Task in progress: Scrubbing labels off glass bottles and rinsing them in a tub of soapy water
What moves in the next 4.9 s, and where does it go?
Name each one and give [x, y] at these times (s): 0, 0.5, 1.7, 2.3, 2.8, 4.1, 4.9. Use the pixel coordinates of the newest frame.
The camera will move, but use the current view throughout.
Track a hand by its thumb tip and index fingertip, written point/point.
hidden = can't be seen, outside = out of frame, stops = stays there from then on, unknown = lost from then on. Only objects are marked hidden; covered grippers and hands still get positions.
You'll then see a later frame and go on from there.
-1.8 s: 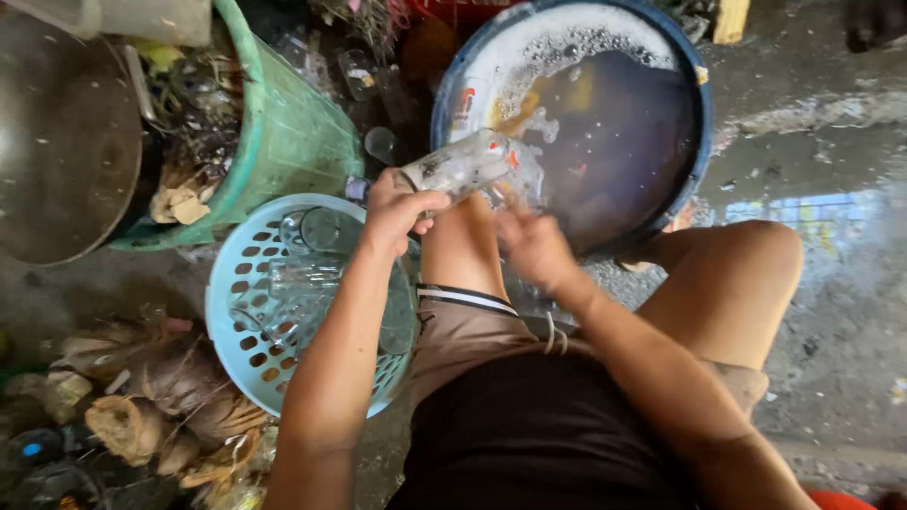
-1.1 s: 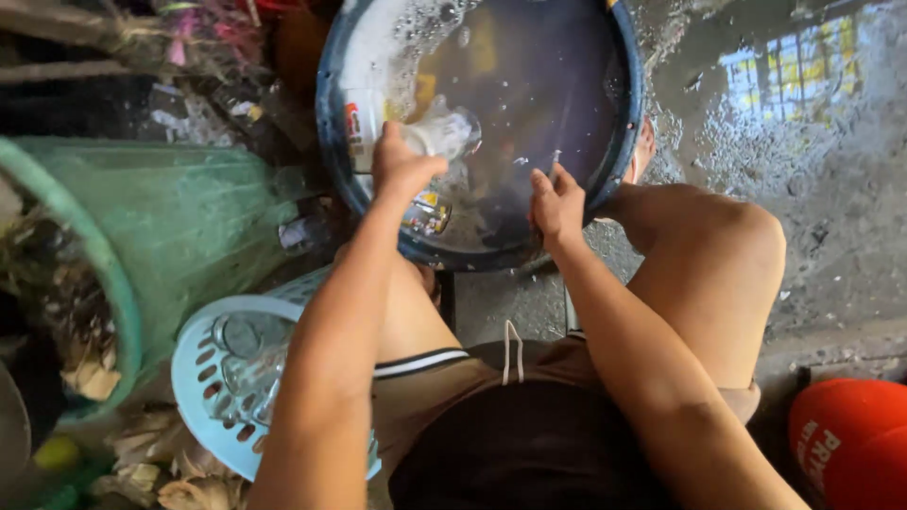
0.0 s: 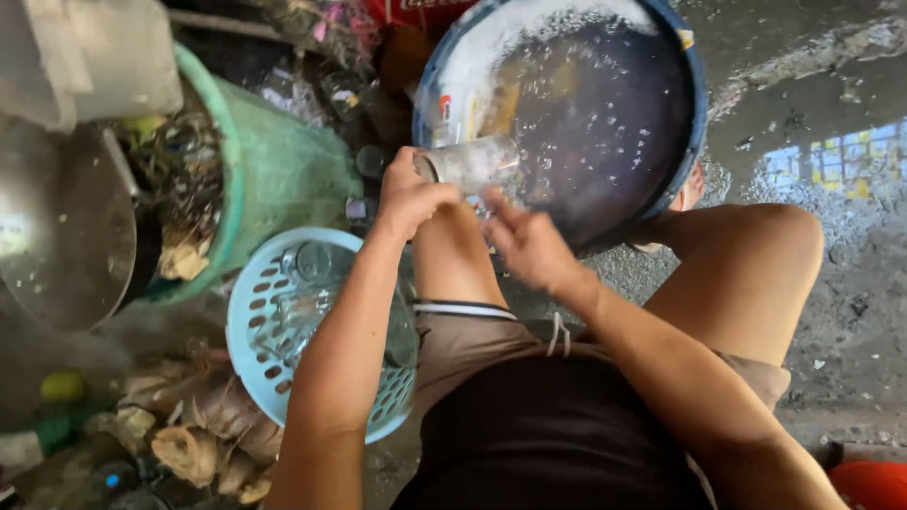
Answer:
clear glass jar: [469, 163] [451, 178] [464, 179] [457, 176] [450, 175] [437, 189] [443, 187]
kitchen knife: [475, 187] [441, 187] [427, 190] [491, 183] [502, 178] [495, 180] [440, 196]
left hand: [458, 194]/[434, 160] [442, 211]/[421, 183] [453, 222]/[420, 173] [451, 210]/[423, 171] [442, 205]/[417, 177] [441, 225]/[389, 173] [442, 224]/[405, 191]
right hand: [479, 223]/[478, 206] [465, 246]/[460, 216] [465, 258]/[459, 223] [489, 219]/[488, 198] [502, 229]/[505, 201] [519, 219]/[528, 242] [465, 252]/[459, 229]

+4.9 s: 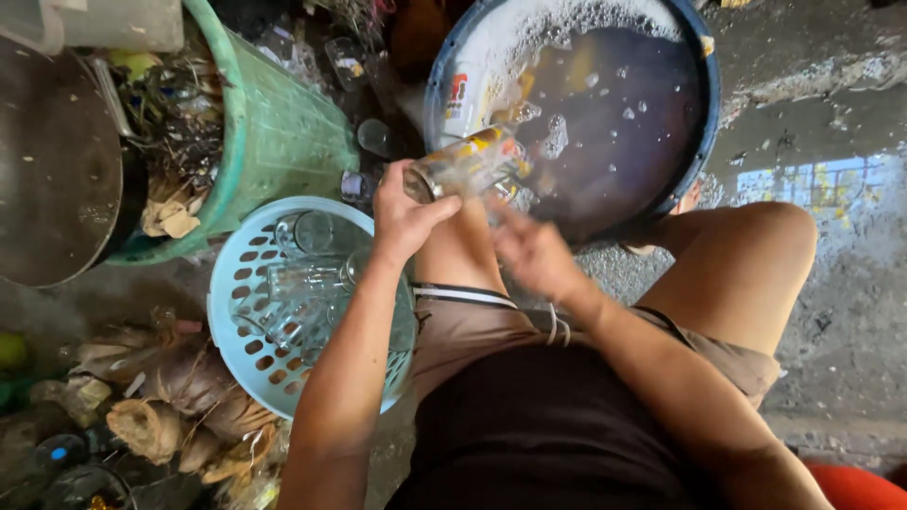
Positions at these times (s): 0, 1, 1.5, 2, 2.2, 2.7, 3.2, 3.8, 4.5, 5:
clear glass jar: [463, 166] [457, 176] [467, 174] [454, 168] [466, 166] [472, 176] [478, 175] [503, 160] [548, 85] [504, 144]
kitchen knife: [465, 173] [515, 155] [516, 157] [498, 185] [425, 188] [521, 166] [515, 178] [538, 153] [574, 138] [481, 155]
left hand: [459, 204]/[422, 166] [448, 218]/[415, 162] [462, 212]/[426, 159] [450, 203]/[406, 159] [447, 216]/[415, 164] [451, 219]/[432, 167] [455, 212]/[445, 172] [470, 195]/[476, 144] [533, 138]/[539, 98] [479, 187]/[457, 133]
right hand: [486, 233]/[481, 210] [528, 201]/[519, 221] [517, 199]/[520, 175] [512, 215]/[509, 220] [477, 260]/[463, 216] [517, 210]/[518, 188] [514, 209]/[515, 230] [546, 182]/[540, 200] [581, 169]/[569, 176] [515, 223]/[509, 195]

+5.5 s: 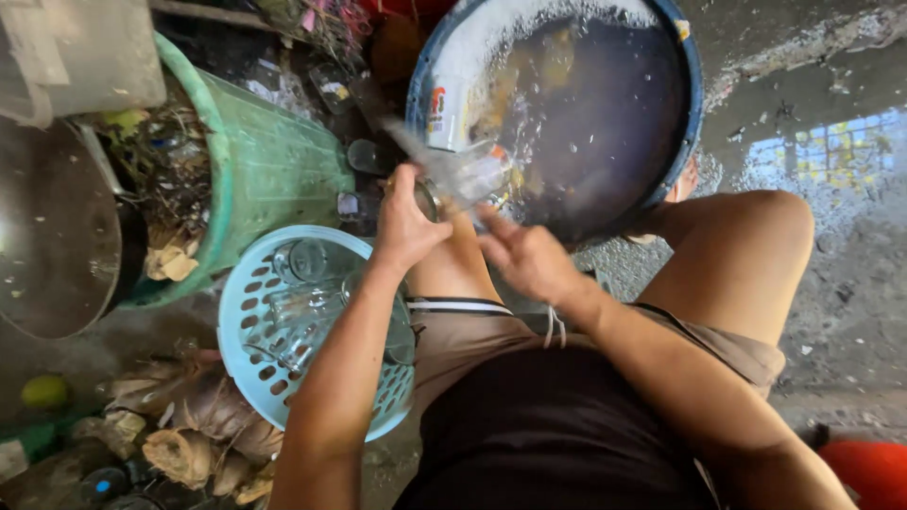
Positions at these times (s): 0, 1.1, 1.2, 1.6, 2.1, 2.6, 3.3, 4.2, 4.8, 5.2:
clear glass jar: [466, 177] [470, 186] [466, 180] [452, 177] [458, 183] [451, 172] [457, 170] [465, 171] [519, 127] [525, 104]
kitchen knife: [444, 178] [498, 150] [450, 175] [483, 138] [489, 156] [494, 167] [496, 163] [462, 184] [627, 152] [551, 138]
left hand: [448, 221]/[425, 173] [452, 219]/[442, 178] [448, 220]/[433, 174] [450, 211]/[420, 165] [452, 212]/[428, 167] [442, 207]/[411, 159] [450, 206]/[414, 159] [458, 211]/[425, 160] [498, 154]/[497, 106] [506, 137]/[506, 94]
right hand: [481, 243]/[481, 212] [506, 191]/[507, 175] [483, 234]/[477, 219] [491, 192]/[494, 169] [491, 196]/[492, 180] [498, 206]/[496, 188] [504, 210]/[507, 189] [480, 229]/[475, 206] [597, 174]/[590, 179] [553, 174]/[553, 194]

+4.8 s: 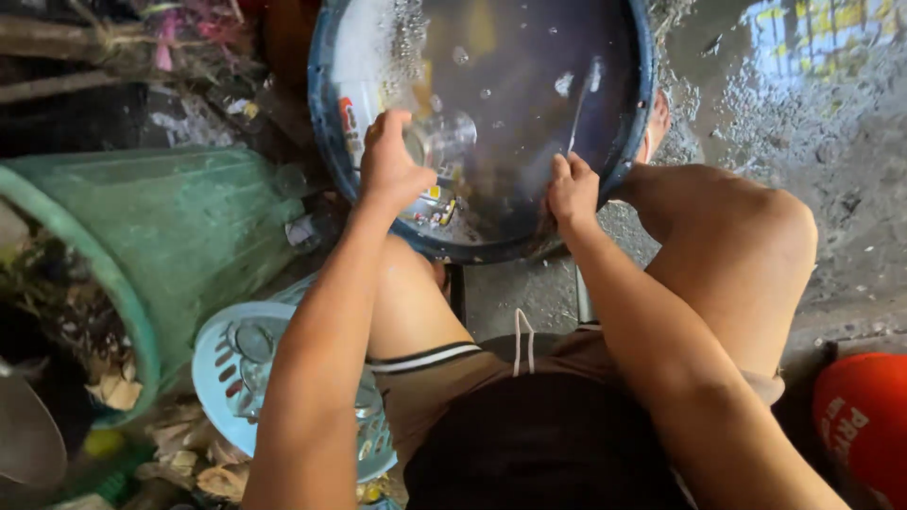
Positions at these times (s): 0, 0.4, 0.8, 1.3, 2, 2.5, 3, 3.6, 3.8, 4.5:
clear glass jar: [441, 139] [445, 100] [410, 168] [358, 266] [367, 279] [346, 254] [342, 264] [340, 249] [339, 251] [342, 267]
kitchen knife: [577, 127] [478, 151] [430, 199] [324, 282] [324, 276] [330, 297] [374, 284] [335, 333] [386, 278] [379, 286]
left hand: [425, 176]/[409, 122] [434, 144]/[419, 94] [400, 217]/[357, 165] [363, 316]/[308, 280] [364, 318]/[331, 303] [360, 299]/[303, 265] [353, 307]/[298, 270] [346, 299]/[298, 263] [345, 298]/[302, 261] [361, 314]/[300, 275]
right hand: [548, 161]/[542, 165] [490, 191]/[495, 216] [452, 254]/[446, 227] [400, 341]/[385, 303] [395, 336]/[389, 297] [399, 347]/[379, 312] [401, 322]/[388, 294] [392, 378]/[386, 363] [400, 319]/[393, 285] [405, 335]/[390, 303]

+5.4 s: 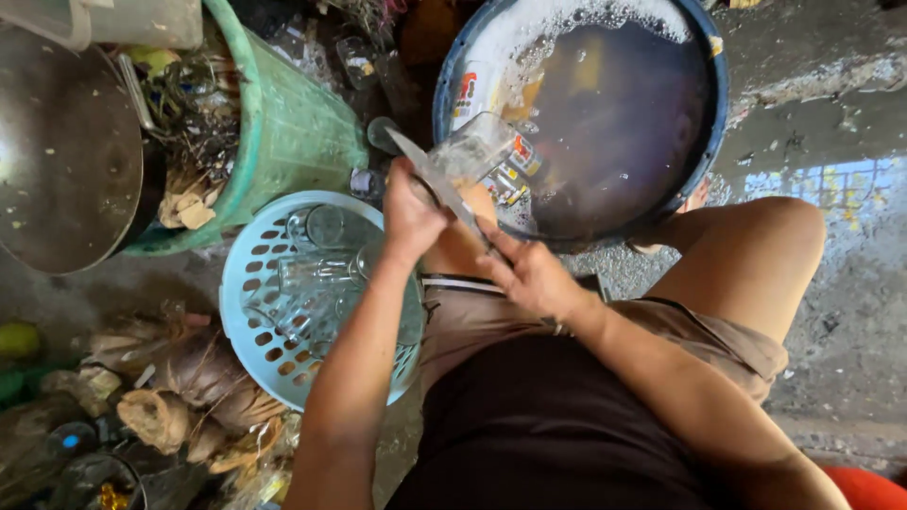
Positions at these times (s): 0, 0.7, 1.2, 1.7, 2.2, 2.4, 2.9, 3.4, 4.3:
clear glass jar: [465, 153] [464, 170] [455, 165] [460, 171] [462, 169] [442, 166] [460, 157] [526, 119] [555, 112]
kitchen knife: [444, 191] [464, 167] [518, 152] [526, 164] [441, 179] [515, 159] [450, 179] [493, 131] [640, 136]
left hand: [457, 210]/[425, 159] [442, 215]/[433, 174] [454, 200]/[410, 167] [450, 219]/[417, 160] [450, 210]/[422, 169] [436, 202]/[407, 185] [435, 178]/[422, 178] [491, 129]/[481, 138] [572, 132]/[539, 105]
right hand: [477, 260]/[472, 224] [501, 227]/[495, 220] [527, 201]/[524, 191] [532, 200]/[532, 186] [479, 247]/[470, 229] [532, 201]/[531, 183] [485, 242]/[477, 223] [531, 197]/[530, 159] [616, 168]/[610, 170]

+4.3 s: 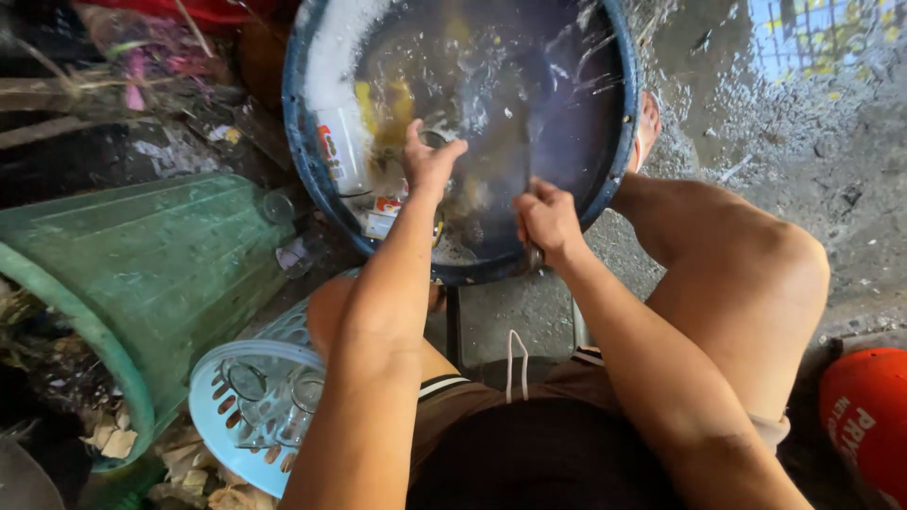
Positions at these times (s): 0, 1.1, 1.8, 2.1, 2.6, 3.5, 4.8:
clear glass jar: [439, 125] [330, 304] [334, 302] [340, 295] [329, 292] [311, 307] [318, 306]
kitchen knife: [533, 149] [359, 312] [331, 319] [331, 317] [333, 344] [335, 375] [327, 312]
left hand: [466, 143]/[421, 121] [321, 333]/[306, 314] [336, 342]/[299, 308] [339, 338]/[303, 305] [291, 320]/[307, 322] [263, 340]/[311, 338] [315, 349]/[292, 327]
right hand: [518, 197]/[514, 201] [402, 362]/[393, 325] [402, 375]/[388, 331] [392, 370]/[379, 335] [384, 394]/[372, 357] [387, 415]/[381, 391] [401, 366]/[386, 340]

